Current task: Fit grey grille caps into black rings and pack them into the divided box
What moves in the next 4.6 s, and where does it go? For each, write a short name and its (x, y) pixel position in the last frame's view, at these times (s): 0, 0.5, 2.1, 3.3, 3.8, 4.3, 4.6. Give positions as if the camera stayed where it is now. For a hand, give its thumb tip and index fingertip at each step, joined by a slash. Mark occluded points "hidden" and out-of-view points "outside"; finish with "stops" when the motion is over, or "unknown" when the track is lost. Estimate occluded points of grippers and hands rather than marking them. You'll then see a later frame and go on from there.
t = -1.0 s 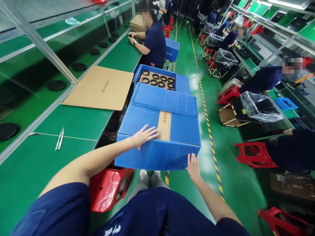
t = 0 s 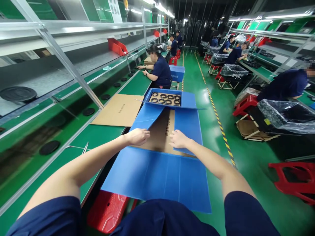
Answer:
blue corrugated plastic box: (162, 141) (165, 130) (181, 142) (180, 131) (172, 133) (143, 139) (133, 127)
flat cardboard liner sheet: (160, 133) (160, 133) (83, 95) outside stops
red plastic stool: (109, 211) (109, 211) (109, 211) hidden outside outside hidden
left hand: (146, 138)/(144, 140) (118, 123)/(110, 125) (14, 91)/(22, 88) unknown
right hand: (169, 144)/(175, 144) (222, 132)/(221, 137) (166, 163)/(167, 165) (165, 161)/(170, 154) (165, 166)/(168, 150) (89, 174)/(89, 160) (4, 217)/(18, 206)

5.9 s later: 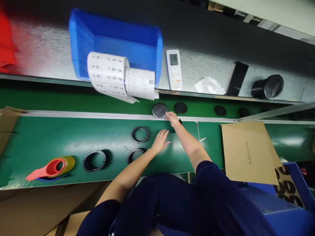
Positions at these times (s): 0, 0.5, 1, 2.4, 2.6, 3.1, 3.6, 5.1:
black plastic ring: (178, 123) (175, 133) (172, 143) hidden hidden hidden hidden (172, 145)
grey round grille cap: (159, 110) (185, 123) (175, 124) (170, 153) (169, 153) (167, 151) (166, 148) (172, 142)
grey round grille cap: (181, 108) (181, 108) (181, 108) (181, 108) (181, 108) (181, 108) (181, 108) (164, 110)
right hand: (164, 112)/(167, 115) (190, 127)/(190, 132) (182, 130)/(182, 134) (192, 151)/(175, 148) (191, 152)/(174, 147) (190, 147)/(171, 143) (176, 159)/(169, 146) (164, 113)/(167, 115)

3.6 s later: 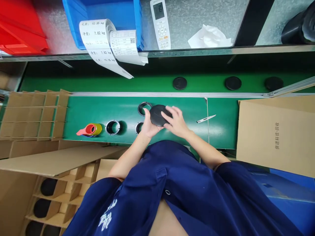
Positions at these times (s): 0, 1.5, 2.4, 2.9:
grey round grille cap: (159, 115) (171, 115) stops
grey round grille cap: (180, 83) (165, 83) (137, 119) (135, 123)
left hand: (145, 109)/(163, 109) (146, 111)/(149, 109) (123, 115)/(134, 108) (119, 118)/(134, 110)
right hand: (164, 123)/(161, 113) (165, 87)/(168, 89) (144, 118)/(142, 114) (145, 112)/(139, 115)

